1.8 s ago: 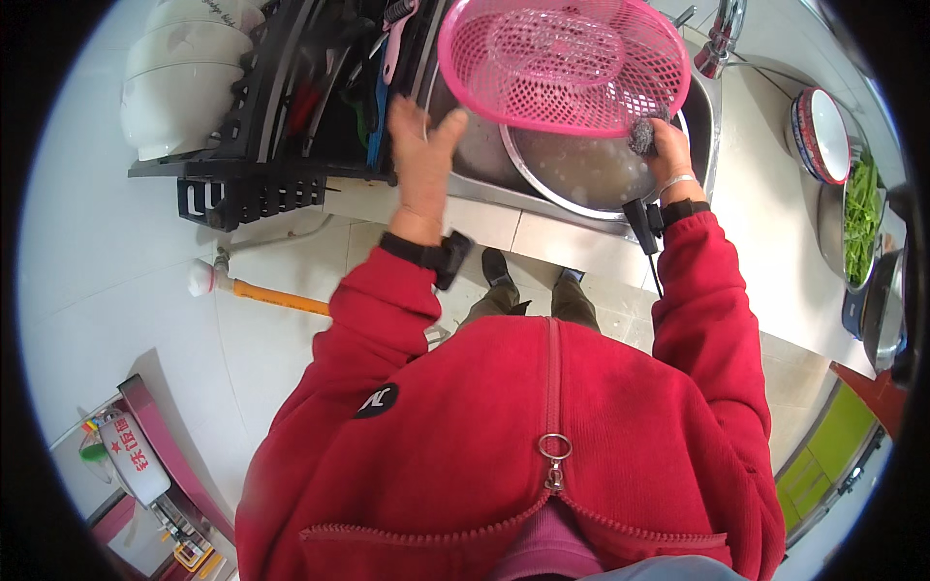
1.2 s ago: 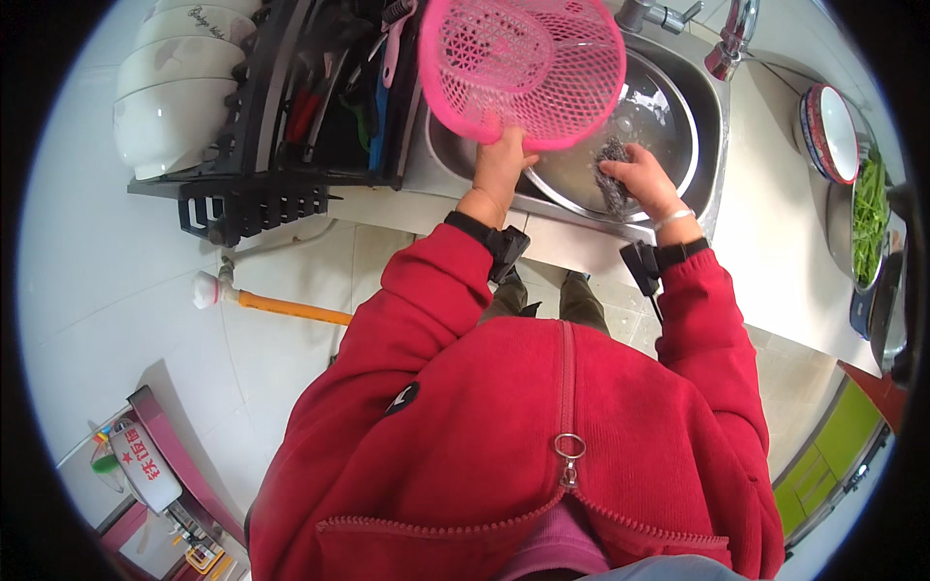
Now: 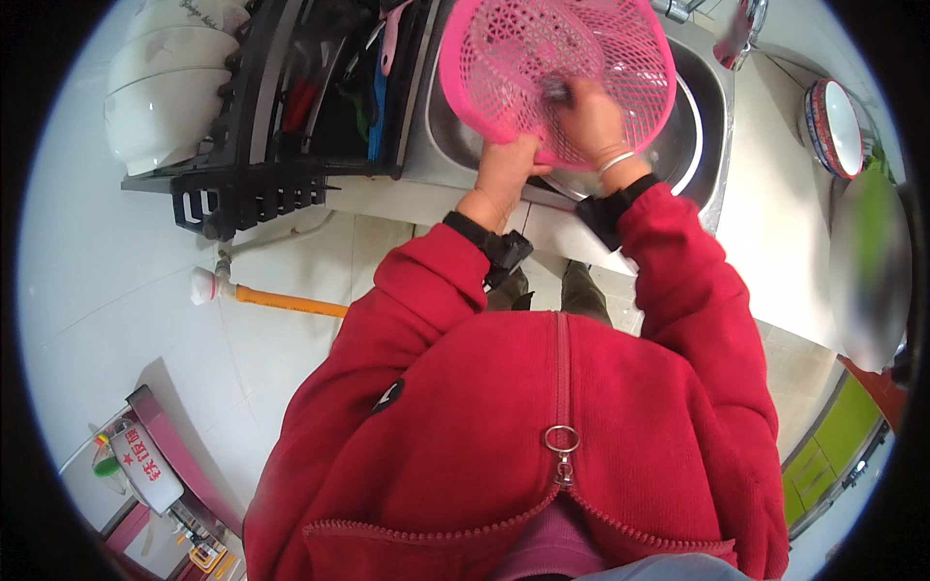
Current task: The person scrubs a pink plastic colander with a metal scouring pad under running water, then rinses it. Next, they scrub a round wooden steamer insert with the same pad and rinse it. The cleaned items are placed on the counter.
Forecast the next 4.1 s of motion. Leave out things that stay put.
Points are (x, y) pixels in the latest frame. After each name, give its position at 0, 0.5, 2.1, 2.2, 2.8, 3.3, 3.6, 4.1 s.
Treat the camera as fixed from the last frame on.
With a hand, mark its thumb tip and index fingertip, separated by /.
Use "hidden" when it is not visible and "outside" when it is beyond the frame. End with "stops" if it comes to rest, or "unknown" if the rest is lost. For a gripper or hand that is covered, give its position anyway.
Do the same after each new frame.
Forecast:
pink plastic colander: (558, 70) (544, 62) (588, 92) (588, 91) (583, 94) (579, 88) (574, 77) (561, 81)
metal scouring pad: (557, 93) (538, 123) (609, 46) (607, 54) (612, 58) (598, 81) (544, 151) (559, 155)
left hand: (535, 137)/(538, 119) (522, 125)/(526, 105) (521, 162)/(523, 134) (521, 160)/(523, 127) (507, 149)/(507, 99) (499, 148)/(496, 89) stops
right hand: (567, 101)/(562, 85) (543, 124)/(533, 107) (617, 60)/(615, 56) (614, 63)/(610, 58) (624, 73)/(618, 66) (618, 95)/(607, 83) (581, 148)/(566, 136) (588, 149)/(582, 145)

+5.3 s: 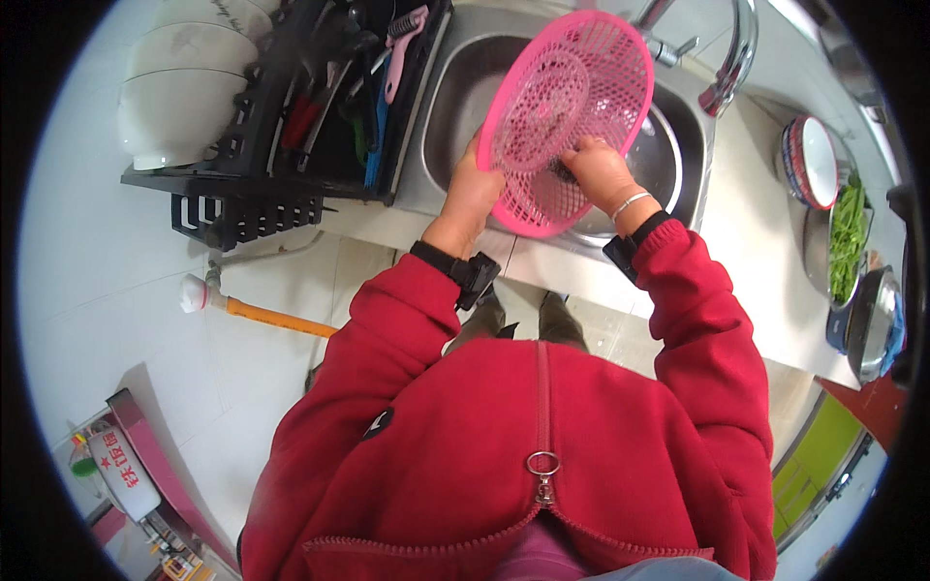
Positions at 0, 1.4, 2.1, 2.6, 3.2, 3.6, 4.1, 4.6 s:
pink plastic colander: (567, 119) (529, 89) (571, 98) (563, 101) (545, 102) (542, 92) (562, 92) (565, 101)
metal scouring pad: (565, 167) (635, 133) (585, 85) (567, 140) (517, 174) (638, 143) (594, 72) (574, 93)
left hand: (503, 172)/(502, 132) (473, 138)/(464, 118) (513, 169)/(496, 121) (503, 171)/(496, 120) (494, 169)/(484, 129) (491, 151)/(477, 101) (508, 153)/(497, 96) (510, 156)/(505, 102)
right hand: (573, 166)/(564, 156) (637, 137)/(636, 121) (612, 99)/(600, 79) (577, 139)/(571, 132) (528, 181)/(522, 168) (644, 151)/(637, 140) (619, 91)/(610, 85) (582, 99)/(581, 94)

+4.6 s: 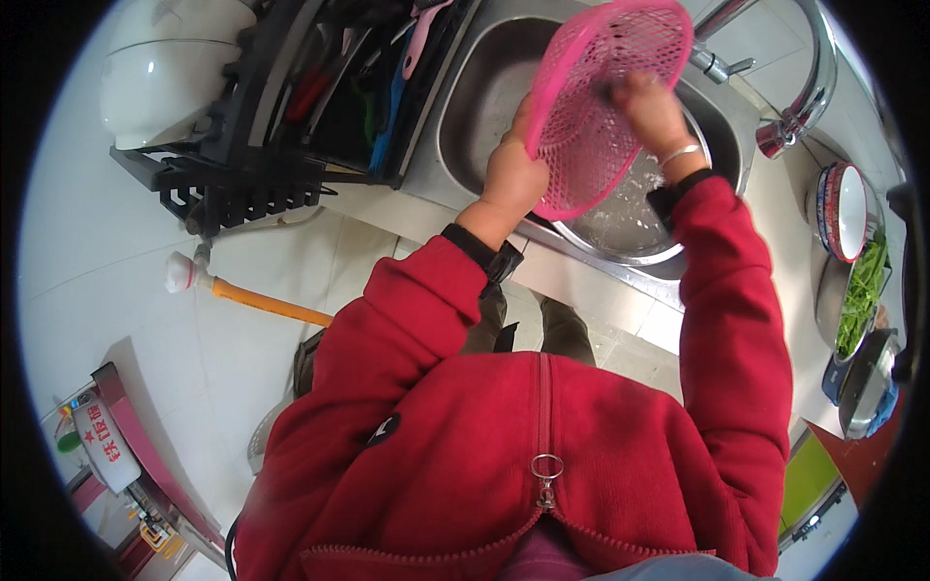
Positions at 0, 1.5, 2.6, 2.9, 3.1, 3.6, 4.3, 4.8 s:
pink plastic colander: (603, 102) (584, 87) (614, 91) (630, 105) (611, 94) (609, 113) (598, 116) (618, 135)
metal scouring pad: (612, 93) (635, 192) (589, 150) (621, 72) (586, 150) (593, 161) (596, 89) (592, 88)
left hand: (534, 152)/(536, 92) (521, 122)/(513, 105) (538, 135)/(544, 103) (543, 144)/(551, 111) (543, 145)/(549, 118) (536, 150)/(543, 127) (527, 168)/(542, 139) (538, 169)/(553, 138)
right hand: (620, 101)/(618, 94) (646, 206)/(638, 195) (594, 156)/(592, 144) (634, 82)/(630, 68) (603, 138)/(598, 126) (605, 149)/(605, 141) (603, 89)/(602, 80) (595, 81)/(594, 73)

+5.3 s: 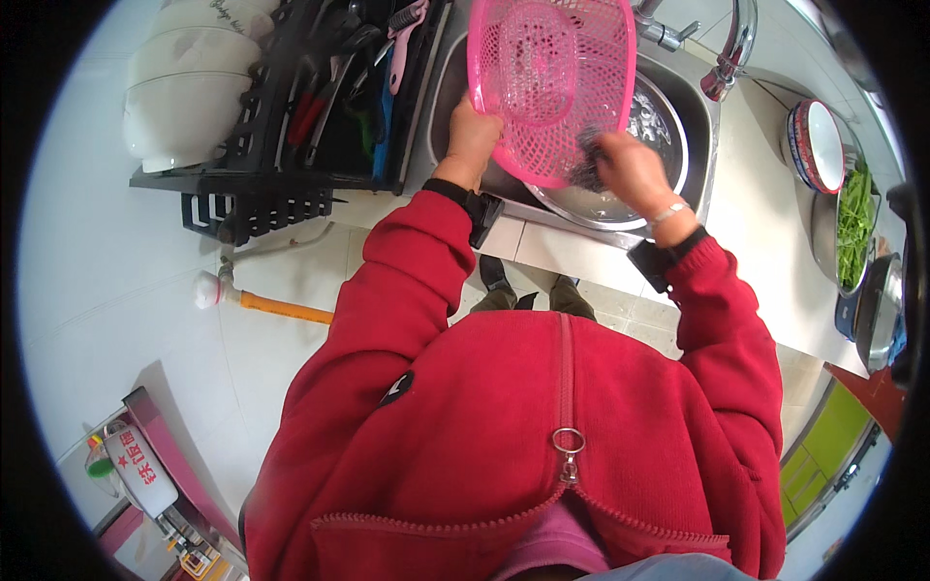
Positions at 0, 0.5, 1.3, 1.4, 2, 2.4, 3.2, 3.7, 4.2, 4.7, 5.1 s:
pink plastic colander: (552, 78) (585, 94) (530, 52) (549, 61) (579, 107) (580, 126) (579, 126) (572, 124) (566, 102) (562, 105) (573, 74)
metal scouring pad: (589, 160) (642, 171) (636, 152) (625, 145) (556, 98) (587, 99) (585, 99) (624, 116) (569, 115) (620, 112) (606, 91)
left hand: (498, 119)/(496, 87) (506, 121)/(509, 76) (523, 132)/(523, 116) (508, 115)/(506, 101) (539, 98)/(540, 110) (562, 103)/(555, 125) (547, 89)/(573, 102) (525, 68)/(556, 74) (536, 77)/(575, 77) (523, 59)/(552, 64) (572, 112)/(589, 110)
right hand: (606, 159)/(598, 145) (639, 145)/(638, 131) (627, 146)/(629, 129) (624, 157)/(623, 140) (586, 116)/(582, 82) (596, 109)/(601, 93) (596, 108)/(601, 100) (621, 111)/(623, 100) (582, 116)/(582, 102) (616, 103)/(620, 95) (593, 102)/(603, 88)

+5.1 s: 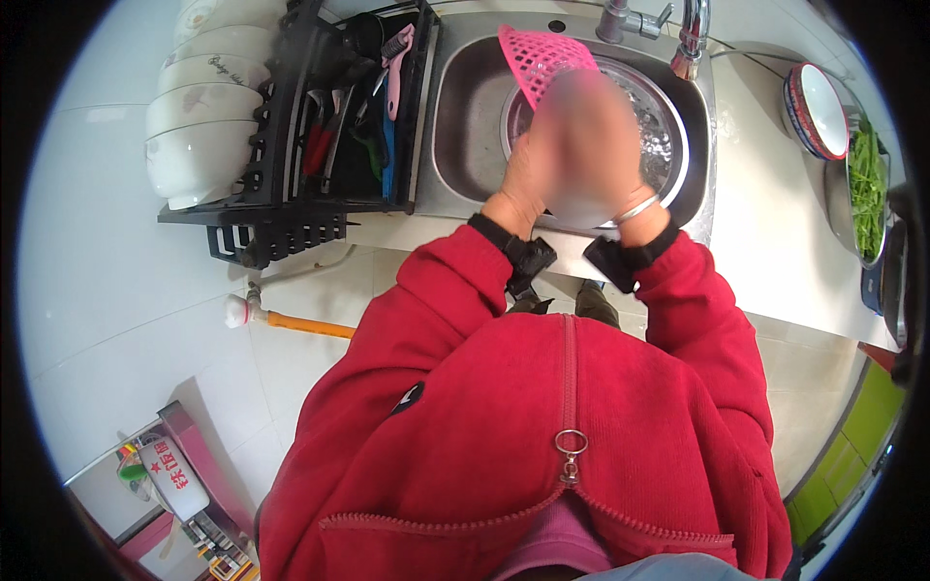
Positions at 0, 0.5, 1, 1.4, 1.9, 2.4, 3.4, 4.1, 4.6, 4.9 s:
pink plastic colander: (552, 78) (549, 111) (538, 112) (535, 107) (528, 94) (548, 112) (550, 83) (540, 87) (492, 88) (510, 96)
metal scouring pad: (591, 90) (563, 65) (615, 105) (623, 122) (536, 95) (629, 118) (584, 89) (649, 106) (631, 134) (620, 151)
left hand: (556, 115)/(575, 112) (538, 109)/(552, 106) (527, 125)/(536, 99) (517, 99)/(532, 90) (512, 83)/(538, 85) (546, 117)/(551, 112) (565, 97)/(584, 109) (557, 105)/(566, 99) (499, 94)/(510, 83) (509, 93)/(522, 83)
right hand: (575, 103)/(582, 88) (563, 82)/(563, 70) (614, 106)/(615, 98) (628, 120)/(619, 101) (549, 123)/(535, 103) (634, 127)/(626, 116) (582, 107)/(577, 86) (648, 95)/(647, 83) (583, 167)/(570, 151) (623, 150)/(607, 134)

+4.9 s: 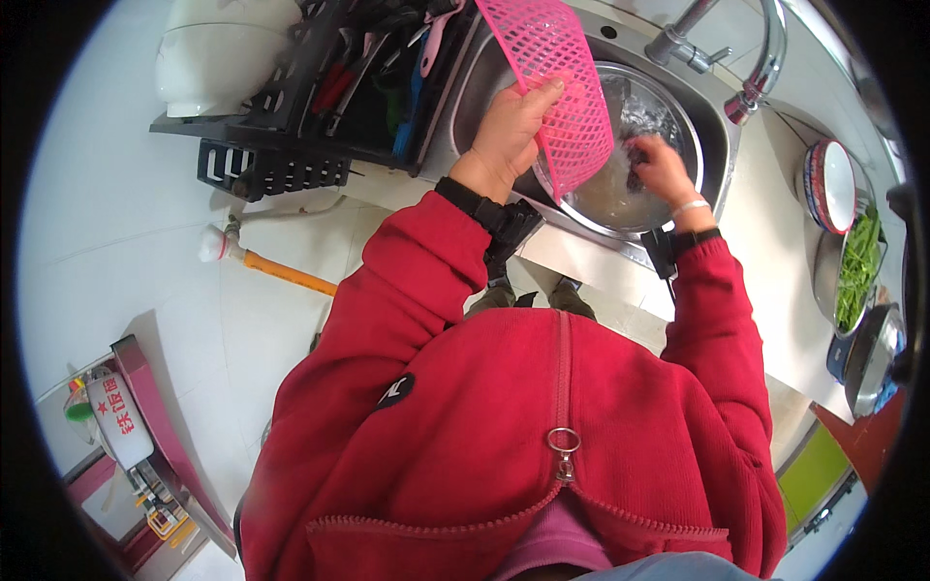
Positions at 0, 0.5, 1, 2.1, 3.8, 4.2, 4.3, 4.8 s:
pink plastic colander: (557, 84) (584, 101) (579, 112) (542, 88) (618, 135) (592, 94) (583, 74) (553, 71)
metal scouring pad: (635, 166) (640, 111) (641, 147) (619, 151) (660, 119) (619, 121) (639, 125) hidden
left hand: (557, 81)/(571, 76) (581, 90)/(602, 94) (570, 80)/(592, 90) (563, 117)/(564, 104) (608, 124)/(619, 100) (587, 140)/(596, 127) (577, 138)/(588, 124) (560, 104)/(571, 99)
right hand: (639, 166)/(627, 147) (630, 119)/(634, 96) (645, 123)/(643, 115) (618, 168)/(619, 139) (648, 129)/(657, 128) (622, 133)/(622, 137) (633, 137)/(637, 134) (580, 168)/(572, 161)

